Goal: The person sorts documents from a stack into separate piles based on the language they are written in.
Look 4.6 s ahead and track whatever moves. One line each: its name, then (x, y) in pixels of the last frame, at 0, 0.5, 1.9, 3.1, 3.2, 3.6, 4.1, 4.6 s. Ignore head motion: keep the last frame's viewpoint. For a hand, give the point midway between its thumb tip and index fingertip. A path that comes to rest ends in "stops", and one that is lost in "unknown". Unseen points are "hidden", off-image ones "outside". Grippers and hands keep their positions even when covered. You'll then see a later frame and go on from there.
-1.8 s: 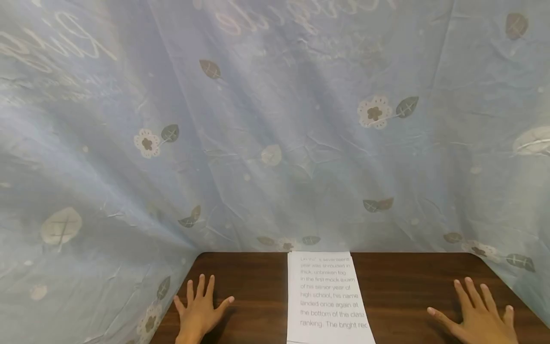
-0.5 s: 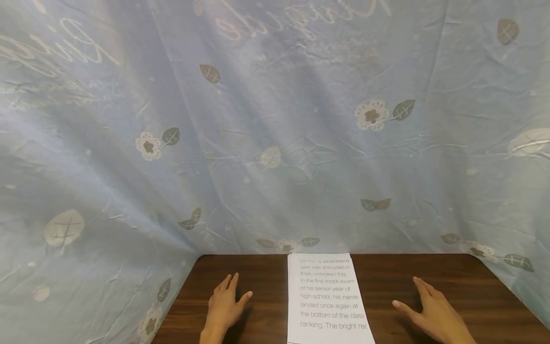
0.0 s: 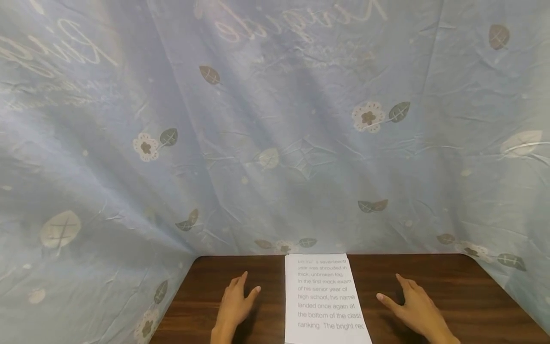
left hand: (253, 279) (266, 278) (286, 288) (288, 290) (288, 291) (286, 292) (285, 288) (285, 286)
right hand: (387, 282) (377, 285) (355, 295) (352, 296) (351, 295) (351, 295) (353, 292) (354, 291)

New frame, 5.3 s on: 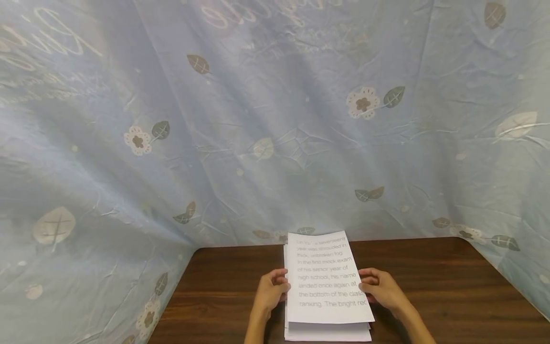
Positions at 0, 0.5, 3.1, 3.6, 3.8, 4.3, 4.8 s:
white sheet with English text: (324, 276) (342, 279) (404, 288) stops
left hand: (288, 277) (304, 279) (366, 288) (368, 290) (369, 290) (366, 287) (361, 284)
right hand: (357, 278) (374, 279) unknown

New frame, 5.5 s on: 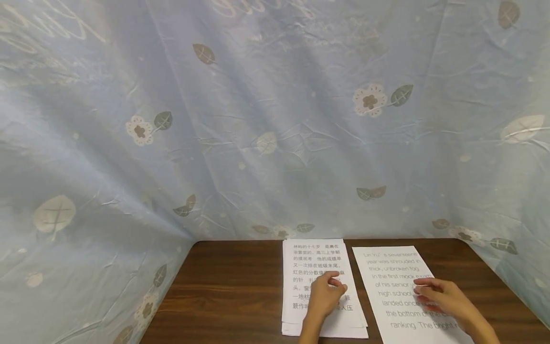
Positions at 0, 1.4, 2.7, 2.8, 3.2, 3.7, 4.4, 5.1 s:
white sheet with Chinese text: (320, 281) (320, 281) (320, 279) (320, 280) (320, 280) (318, 281) (317, 278) (304, 277)
left hand: (342, 279) (289, 272) (285, 278) (286, 279) (286, 278) (286, 277) (285, 276) (271, 279)
right hand: (414, 285) (360, 276) (351, 282) (351, 282) (350, 282) (347, 279) (349, 279) (336, 281)

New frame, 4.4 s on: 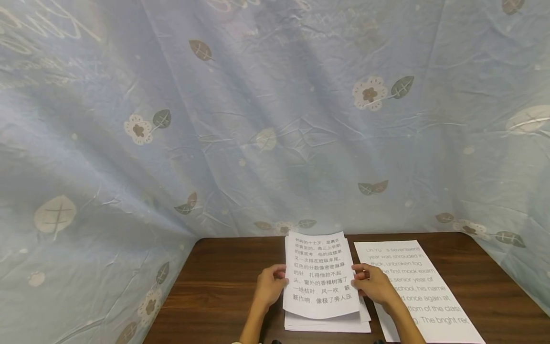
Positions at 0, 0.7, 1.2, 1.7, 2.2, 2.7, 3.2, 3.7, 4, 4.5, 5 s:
white sheet with Chinese text: (319, 274) (306, 273) (289, 274) (275, 274) (261, 274) (251, 277) (246, 279) (244, 279) (244, 280) stops
left hand: (286, 272) (272, 275) (256, 277) (241, 279) (228, 279) (219, 282) (213, 284) stops
right hand: (351, 275) (338, 277) (321, 277) (307, 279) (293, 279) (284, 280) (277, 281) (276, 282) (275, 283) stops

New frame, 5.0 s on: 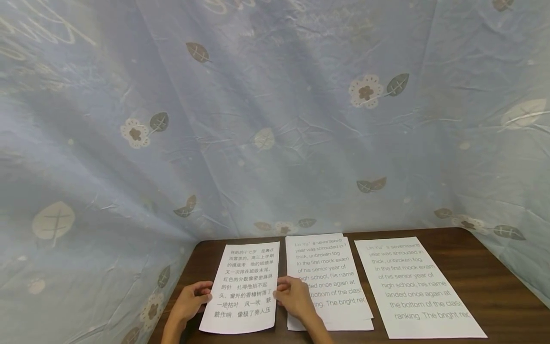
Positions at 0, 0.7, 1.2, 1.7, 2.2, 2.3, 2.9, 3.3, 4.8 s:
left hand: (212, 290) (216, 283) (236, 279) (258, 273) (276, 270) (279, 269) (295, 267) (289, 267) (290, 271)
right hand: (275, 286) (275, 287) (286, 285) (304, 280) (330, 275) (335, 274) (354, 270) (358, 272) (354, 276)

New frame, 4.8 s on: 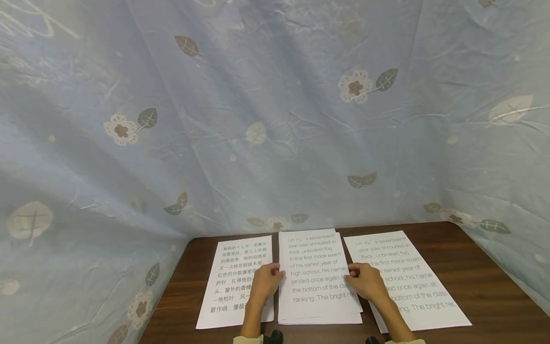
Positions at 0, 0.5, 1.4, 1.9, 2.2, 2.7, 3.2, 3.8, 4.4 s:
white sheet with English text: (315, 270) (315, 271) (314, 270) (311, 264) (310, 262) (317, 264) (332, 265) (355, 268) (376, 271)
left hand: (282, 267) (282, 268) (280, 265) (275, 259) (274, 259) (281, 260) (295, 260) (317, 263) (336, 264)
right hand: (345, 271) (344, 272) (342, 267) (343, 266) (343, 267) (350, 266) (365, 267) (389, 271) (411, 273)

